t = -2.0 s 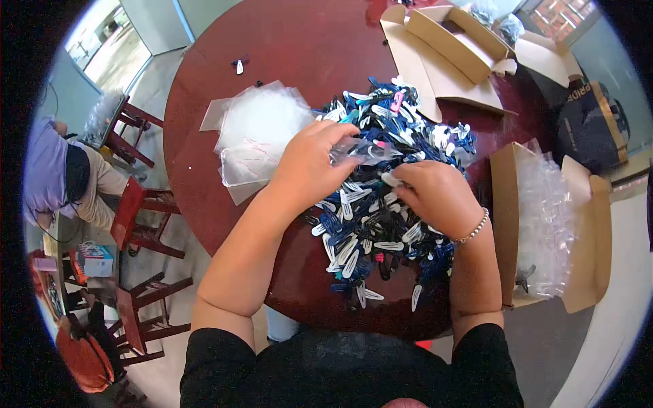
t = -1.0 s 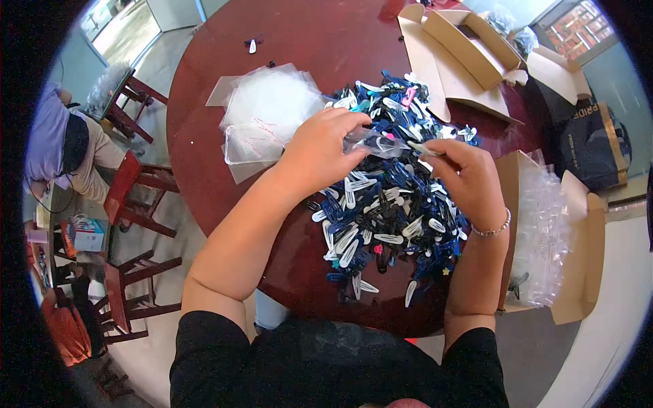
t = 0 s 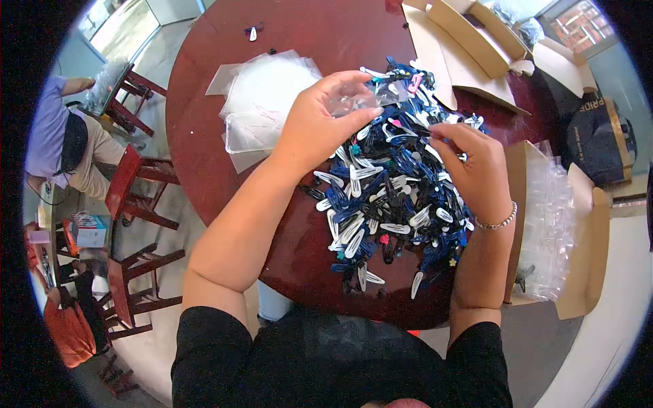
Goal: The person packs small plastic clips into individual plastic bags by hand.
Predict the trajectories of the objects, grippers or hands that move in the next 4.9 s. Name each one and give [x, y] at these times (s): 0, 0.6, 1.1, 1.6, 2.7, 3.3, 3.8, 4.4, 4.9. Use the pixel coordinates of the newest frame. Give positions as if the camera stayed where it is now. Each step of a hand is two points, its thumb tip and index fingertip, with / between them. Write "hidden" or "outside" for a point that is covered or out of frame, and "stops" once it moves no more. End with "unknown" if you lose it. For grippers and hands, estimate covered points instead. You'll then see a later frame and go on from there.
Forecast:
clear plastic bag: [365, 98] [351, 85] [353, 74] [361, 83] [374, 119] [398, 147] [419, 185] [420, 206] [421, 192]
left hand: [379, 114]/[370, 81] [358, 95]/[356, 78] [356, 93]/[348, 74] [367, 104]/[356, 82] [384, 134]/[382, 116] [396, 156]/[396, 134] [405, 185]/[427, 156] [412, 208]/[437, 178] [410, 199]/[431, 164]
right hand: [438, 141]/[437, 130] [402, 169]/[401, 150] [349, 275]/[340, 254] [358, 270]/[328, 251] [465, 190]/[455, 173] [454, 191]/[455, 177] [445, 212]/[452, 201] [438, 222]/[445, 209] [456, 218]/[467, 207]

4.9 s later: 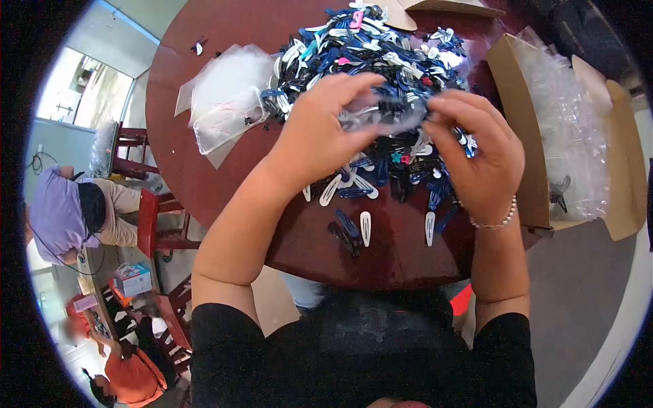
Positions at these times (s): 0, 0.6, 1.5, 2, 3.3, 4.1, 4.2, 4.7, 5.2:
clear plastic bag: [384, 115] [361, 87] [369, 101] [377, 104] [425, 106] [411, 113] [408, 121] [398, 103] [398, 124]
small teal clip: [396, 158] [404, 147] [419, 125] [378, 100] hidden hidden hidden hidden hidden
left hand: [375, 128]/[380, 80] [356, 103]/[350, 60] [359, 111]/[355, 70] [368, 124]/[371, 79] [387, 140]/[407, 133] [386, 156]/[392, 134] [387, 150]/[395, 135] [386, 141]/[392, 128] [388, 162]/[392, 147]
right hand: [428, 128]/[433, 107] [371, 245]/[358, 238] [418, 140]/[411, 119] [454, 119]/[447, 97] [435, 123]/[427, 103] [404, 141]/[401, 126] [407, 137]/[402, 125] [409, 135]/[407, 128] [403, 146]/[409, 141]

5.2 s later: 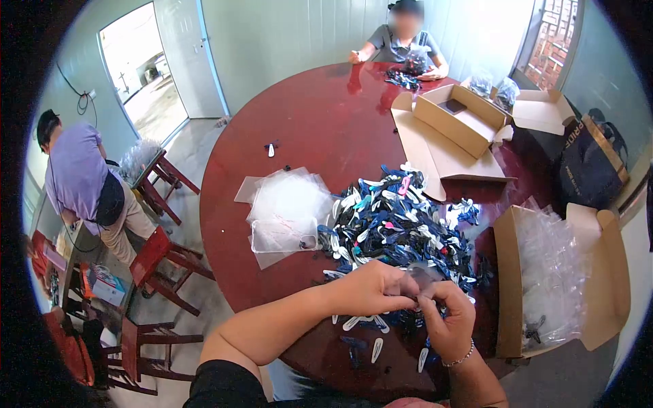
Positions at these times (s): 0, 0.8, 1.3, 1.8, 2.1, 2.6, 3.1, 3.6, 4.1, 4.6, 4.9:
clear plastic bag: [418, 283] [425, 277] [435, 260] [432, 256] [437, 260] [553, 296] [542, 322] hidden hidden hidden hidden
small teal clip: hidden hidden [425, 285] [422, 280] [424, 290] [545, 300] hidden hidden hidden hidden hidden
left hand: [406, 309]/[410, 298] [413, 309]/[424, 289] [410, 284]/[416, 278] [405, 271]/[409, 280] [408, 279]/[411, 284] [408, 287]/[416, 279] stops
right hand: [420, 300]/[425, 297] [431, 292]/[432, 294] [446, 276]/[439, 277] [443, 276]/[435, 275] [445, 276]/[441, 270] [565, 296]/[567, 291] [551, 333]/[565, 324] [531, 329]/[548, 312] [529, 310]/[546, 284] [542, 314]/[557, 296] [545, 314]/[558, 289]

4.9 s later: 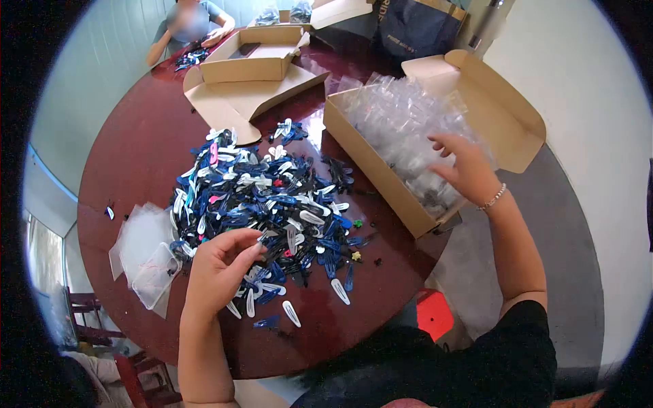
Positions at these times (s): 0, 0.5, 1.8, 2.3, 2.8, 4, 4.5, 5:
clear plastic bag: hidden hidden hidden hidden [162, 305] [237, 198] [245, 205] [242, 235]
left hand: [254, 247]/[258, 236] [177, 215]/[184, 206] [203, 251]/[201, 240] [216, 256]/[207, 243] [207, 260]/[199, 249] [226, 225]/[237, 222] [231, 230]/[235, 235] [246, 253]/[243, 258]
right hand: [433, 170]/[430, 139] [289, 274]/[265, 259] [136, 246]/[125, 238] [173, 302]/[158, 302] [189, 311]/[168, 314] [267, 190]/[265, 183] [265, 203]/[263, 159] [261, 244]/[236, 247]

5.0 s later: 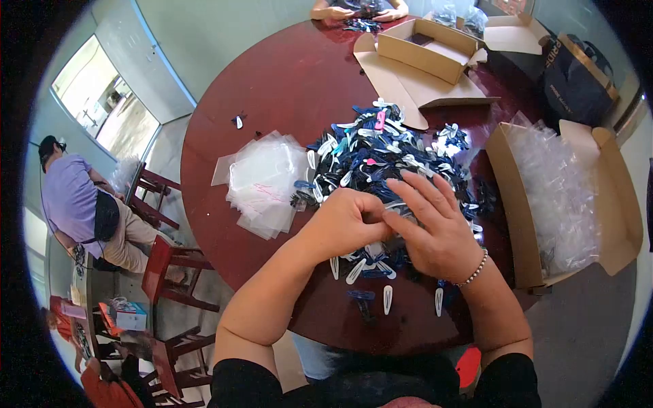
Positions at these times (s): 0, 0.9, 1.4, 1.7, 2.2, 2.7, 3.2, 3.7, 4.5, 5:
clear plastic bag: [398, 209] [414, 210] [410, 205] [410, 209] [413, 211] [406, 217] [399, 242] [374, 172] [262, 118] [283, 122]
left hand: [391, 227]/[384, 229] [398, 226]/[410, 214] [395, 226]/[401, 218] [391, 225]/[393, 220] [386, 230]/[394, 210] [385, 231]/[397, 194] [392, 255]/[412, 206] [369, 207]/[364, 179] [284, 131]/[278, 125] [302, 136]/[293, 127]
right hand: [412, 226]/[391, 217] [426, 212]/[432, 204] [419, 215]/[418, 211] [425, 219]/[426, 214] [400, 242]/[394, 226] [390, 262]/[382, 231] [385, 275]/[375, 235] [422, 200]/[422, 172] [310, 202]/[302, 195] [319, 223]/[315, 218]

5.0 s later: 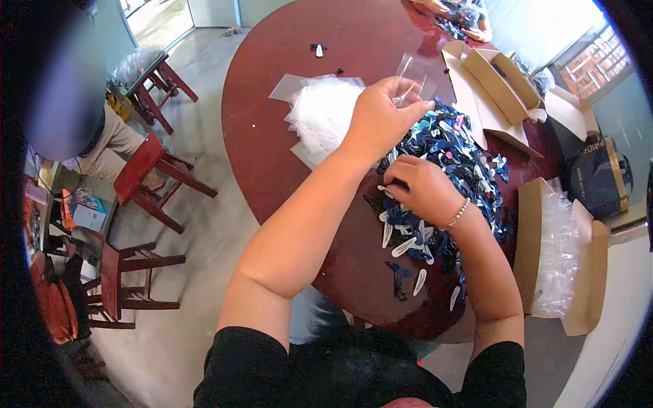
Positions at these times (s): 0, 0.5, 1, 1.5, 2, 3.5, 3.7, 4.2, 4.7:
clear plastic bag: [414, 81] [431, 98] [452, 127] [446, 118] [443, 131] [465, 154] [465, 149] [462, 124] [470, 182]
small green clip: hidden hidden hidden hidden [493, 267] [493, 267] [493, 267] [508, 255] [529, 236]
left hand: [431, 105]/[415, 90] [440, 126]/[432, 108] [457, 163]/[461, 141] [456, 154]/[451, 139] [451, 156]/[449, 147] [465, 189]/[468, 175] [463, 181]/[468, 169] [464, 158]/[461, 146] [477, 216]/[482, 199]
right hand: [393, 188]/[392, 182] [404, 185]/[401, 177] [469, 132]/[468, 116] [441, 272]/[442, 256] [418, 309]/[420, 297] [493, 305]/[503, 295] [481, 307]/[490, 300] [494, 267]/[497, 260] [528, 241]/[534, 231]

